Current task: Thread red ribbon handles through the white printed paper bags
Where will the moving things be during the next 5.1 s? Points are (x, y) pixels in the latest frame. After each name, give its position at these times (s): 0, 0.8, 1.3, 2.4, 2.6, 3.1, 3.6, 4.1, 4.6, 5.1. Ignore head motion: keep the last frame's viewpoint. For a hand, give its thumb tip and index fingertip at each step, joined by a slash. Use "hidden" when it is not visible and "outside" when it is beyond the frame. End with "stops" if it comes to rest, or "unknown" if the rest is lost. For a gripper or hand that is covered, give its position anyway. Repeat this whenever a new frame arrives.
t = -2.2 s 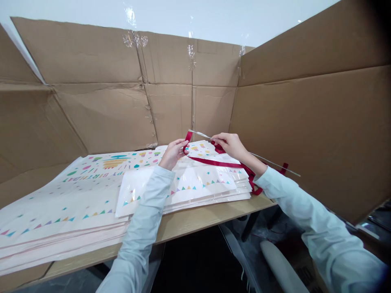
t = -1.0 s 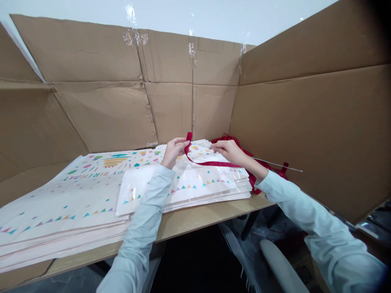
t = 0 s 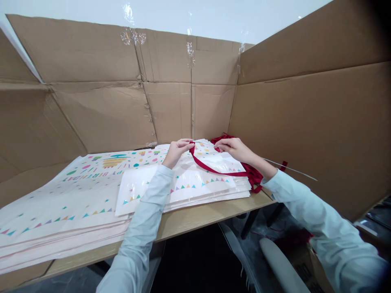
red ribbon handle: (217, 173) (219, 180) (224, 180) (230, 192) (226, 193) (221, 192) (222, 190) (222, 190) (221, 190) (219, 189)
thin metal threading rod: (266, 160) (231, 158) (238, 162) (267, 164) (266, 171) hidden hidden hidden hidden hidden
white printed paper bag: (177, 184) (177, 184) (177, 184) (170, 185) (156, 185) (148, 185) (151, 188) (151, 188) stops
left hand: (195, 145)/(194, 147) (196, 142)/(196, 142) (198, 144)/(198, 142) (217, 172)/(217, 162) (208, 172)/(205, 166) (206, 171)/(205, 162) (200, 167)/(203, 163) (199, 166)/(202, 163) (200, 168)/(203, 164) (201, 169)/(204, 167)
right hand: (218, 145)/(215, 149) (212, 149)/(205, 149) (203, 148)/(204, 148) (221, 154)/(224, 154) (216, 159)/(219, 158) (206, 159)/(209, 158) (202, 159)/(207, 158) (203, 158)/(206, 157) (200, 160)/(203, 158) (197, 160)/(201, 159)

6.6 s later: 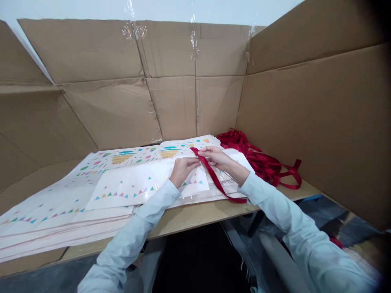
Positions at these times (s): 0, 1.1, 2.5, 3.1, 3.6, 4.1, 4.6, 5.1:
red ribbon handle: (219, 186) (222, 190) (222, 190) (226, 163) (228, 166) (229, 168) (230, 172) (223, 167)
thin metal threading rod: hidden (291, 177) (246, 157) (241, 159) (246, 161) (248, 158) (241, 154) (210, 163)
white printed paper bag: (148, 183) (143, 182) (145, 184) (145, 184) (142, 184) (142, 185) (142, 185) (138, 187)
left hand: (200, 164)/(202, 162) (195, 163)/(197, 163) (197, 174)/(200, 168) (200, 175)/(200, 170) (207, 176)/(209, 165) (207, 177)/(212, 165) (210, 177)/(213, 165) (211, 177)/(212, 164)
right hand: (195, 154)/(201, 154) (212, 164)/(214, 165) (204, 162)/(207, 159) (249, 161)/(243, 161) (288, 158)/(284, 157) (295, 159)/(294, 156) (276, 150)/(275, 150) (220, 158)/(216, 160)

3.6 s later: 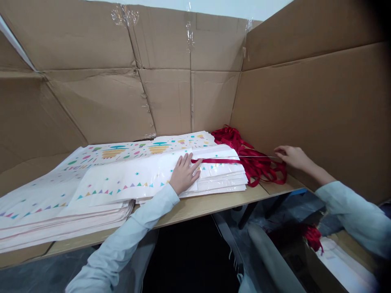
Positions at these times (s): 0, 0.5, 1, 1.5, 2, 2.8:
red ribbon handle: (220, 161) (220, 163) (221, 167) (215, 162) (227, 166) (227, 169)
thin metal threading rod: (238, 157) (240, 154) (233, 150) (203, 158) (132, 168) (134, 170)
left hand: (199, 171)/(201, 160) (199, 172)/(204, 161) (202, 172)/(206, 161) (203, 172)/(205, 160) (203, 173)/(197, 165) (169, 172)/(167, 159)
right hand: (277, 154)/(274, 154) (283, 155)/(283, 152) (267, 147)/(265, 146) (212, 154)/(209, 156) (189, 158)/(186, 161) (188, 157)/(186, 162)

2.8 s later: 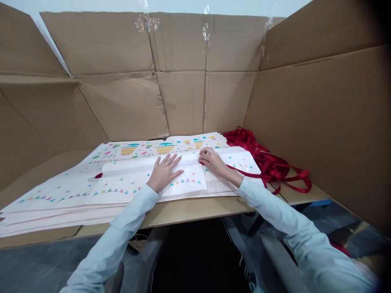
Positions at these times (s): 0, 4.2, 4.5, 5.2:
red ribbon handle: (241, 172) (154, 84) (169, 139) (181, 152)
thin metal threading rod: (150, 167) (169, 13) (221, 95) (234, 157)
white printed paper bag: (150, 176) (157, 87) (167, 149) (159, 174)
left hand: (182, 171)/(181, 158) (89, 72)/(100, 60) (146, 112)/(148, 104) (178, 132)/(177, 136)
right hand: (201, 158)/(199, 162) (201, 102)/(194, 99) (177, 168)/(178, 161) (183, 148)/(181, 143)

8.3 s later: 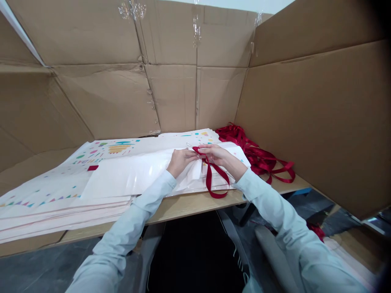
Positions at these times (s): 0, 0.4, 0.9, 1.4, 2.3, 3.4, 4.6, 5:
red ribbon handle: (210, 179) (209, 179) (207, 178) (205, 177) stops
thin metal threading rod: (254, 173) (254, 172) (256, 170) (253, 169) (257, 170) (272, 183) (257, 176) (254, 172)

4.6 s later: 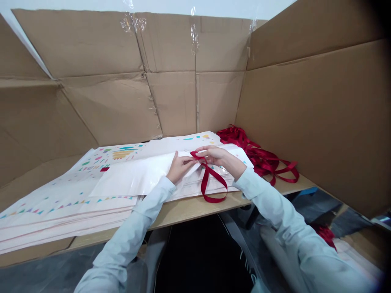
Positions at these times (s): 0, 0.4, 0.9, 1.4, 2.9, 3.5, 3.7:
red ribbon handle: (205, 182) (206, 181) (205, 183) (220, 186) (201, 179) stops
thin metal threading rod: (260, 177) (257, 173) (253, 169) (288, 164) (242, 156) (233, 158) (233, 159)
left hand: (197, 161)/(199, 161) (199, 162)/(199, 162) (196, 159)/(197, 162) (197, 163)/(198, 163) (186, 163)/(188, 157) (184, 165)/(190, 160) (184, 167)/(193, 162)
right hand: (195, 155)/(194, 151) (197, 155)/(196, 149) (199, 160)/(195, 153) (210, 163)/(209, 153) (189, 159)/(189, 155) (233, 158)/(231, 158) (242, 159)/(241, 161)

